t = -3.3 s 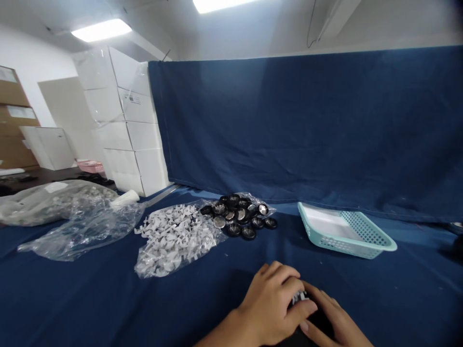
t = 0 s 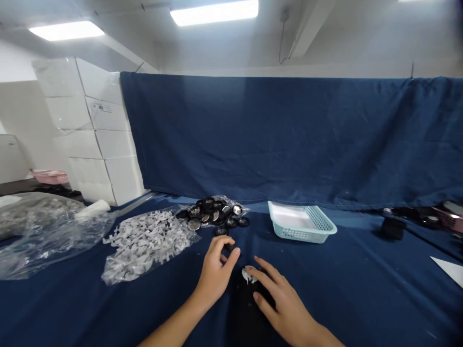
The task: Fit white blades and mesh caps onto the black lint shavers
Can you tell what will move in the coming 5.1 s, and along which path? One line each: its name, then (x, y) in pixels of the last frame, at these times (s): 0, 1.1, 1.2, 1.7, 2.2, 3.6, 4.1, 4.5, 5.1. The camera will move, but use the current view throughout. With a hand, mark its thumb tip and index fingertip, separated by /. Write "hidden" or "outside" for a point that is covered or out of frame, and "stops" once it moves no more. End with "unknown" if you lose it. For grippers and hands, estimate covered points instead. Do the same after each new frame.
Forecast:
black lint shaver: (252, 304) (248, 301) (249, 300) (247, 301) (248, 294) (245, 314) (248, 313) (251, 319) (250, 305)
black-rimmed metal mesh cap: (228, 250) (234, 251) (235, 249) (247, 267) (247, 268) (248, 279) (247, 271) (250, 274) (247, 265)
left hand: (237, 249)/(236, 245) (238, 253)/(230, 250) (237, 253)/(228, 252) (249, 279)/(250, 265) (248, 281)/(253, 258) (253, 295)/(254, 267) (253, 286)/(253, 267) (259, 290)/(255, 264) (249, 269)/(247, 255)
right hand: (258, 295)/(247, 271) (257, 299)/(247, 268) (257, 298)/(250, 267) (253, 292)/(258, 256) (252, 293)/(254, 260) (254, 299)/(255, 261) (254, 290)/(256, 255) (256, 295)/(256, 257) (270, 273)/(260, 258)

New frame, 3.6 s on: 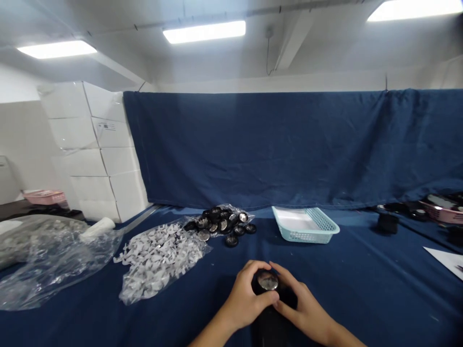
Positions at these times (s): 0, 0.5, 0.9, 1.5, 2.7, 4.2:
black lint shaver: (270, 314) (272, 313) (276, 318) (274, 304) (290, 295) (297, 296)
black-rimmed metal mesh cap: (267, 280) (265, 274) (269, 275) (265, 267) (265, 275) (272, 280)
left hand: (275, 295)/(273, 268) (273, 286)/(271, 268) (279, 290)/(272, 266) (269, 270)/(264, 258) (270, 268)/(272, 276) (275, 298)/(279, 269)
right hand: (275, 299)/(271, 263) (274, 290)/(271, 257) (277, 295)/(272, 259) (288, 272)/(275, 260) (285, 279)/(278, 264) (289, 266)/(276, 284)

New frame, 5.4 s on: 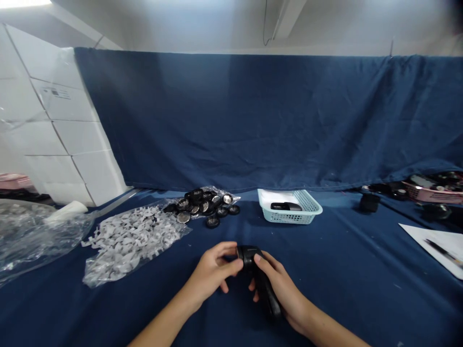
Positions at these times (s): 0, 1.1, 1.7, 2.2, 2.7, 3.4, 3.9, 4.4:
black lint shaver: (262, 280) (261, 281) (260, 282) (261, 282) (262, 280) (262, 280) (265, 278) (268, 287)
left hand: (245, 261)/(238, 243) (243, 263)/(241, 252) (244, 261)/(242, 244) (239, 249)/(242, 264) (246, 264)/(242, 252) (247, 276)/(244, 253) (247, 277)/(243, 250) (247, 272)/(242, 245)
right hand: (255, 253)/(247, 255) (252, 259)/(248, 252) (251, 258)/(247, 253) (252, 260)/(247, 253) (255, 256)/(249, 253) (256, 259)/(250, 252) (257, 257)/(251, 251) (262, 253)/(239, 272)

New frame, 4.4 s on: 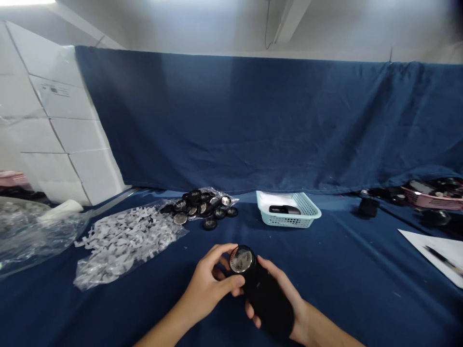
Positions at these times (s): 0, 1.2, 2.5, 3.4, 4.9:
black lint shaver: (265, 294) (239, 266) (235, 279) (207, 270) (222, 271)
black-rimmed metal mesh cap: (242, 259) (215, 255) (219, 245) (206, 234) (229, 242)
left hand: (243, 277)/(239, 249) (226, 261)/(227, 244) (221, 258)/(229, 249) (214, 254)/(229, 259) (225, 282)/(229, 245)
right hand: (259, 257)/(235, 277) (266, 255)/(243, 261) (231, 310)/(245, 275) (238, 307)/(231, 283) (233, 309)/(225, 305)

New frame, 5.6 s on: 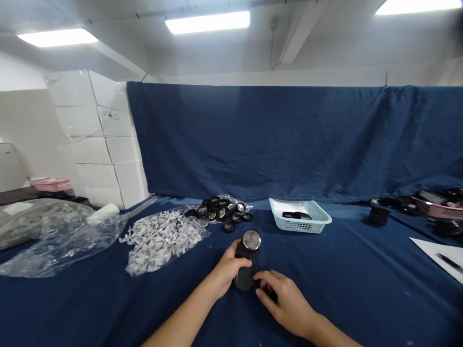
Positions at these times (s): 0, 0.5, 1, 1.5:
black lint shaver: (247, 263) (250, 264) (252, 273) (267, 287)
black-rimmed metal mesh cap: (251, 240) (256, 245) (258, 249) (275, 263)
left hand: (251, 264)/(249, 241) (256, 267)/(252, 239) (260, 269)/(258, 246) (274, 289)/(276, 269)
right hand: (261, 292)/(253, 283) (268, 270)/(264, 257) (271, 269)/(274, 244) (274, 276)/(279, 253)

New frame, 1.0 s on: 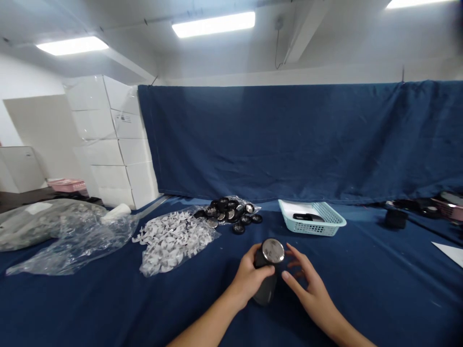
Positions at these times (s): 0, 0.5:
black lint shaver: (267, 276) (284, 290)
black-rimmed metal mesh cap: (273, 251) (291, 265)
left hand: (276, 271)/(272, 248) (292, 293)/(292, 272)
right hand: (287, 271)/(288, 246) (291, 279)/(294, 256)

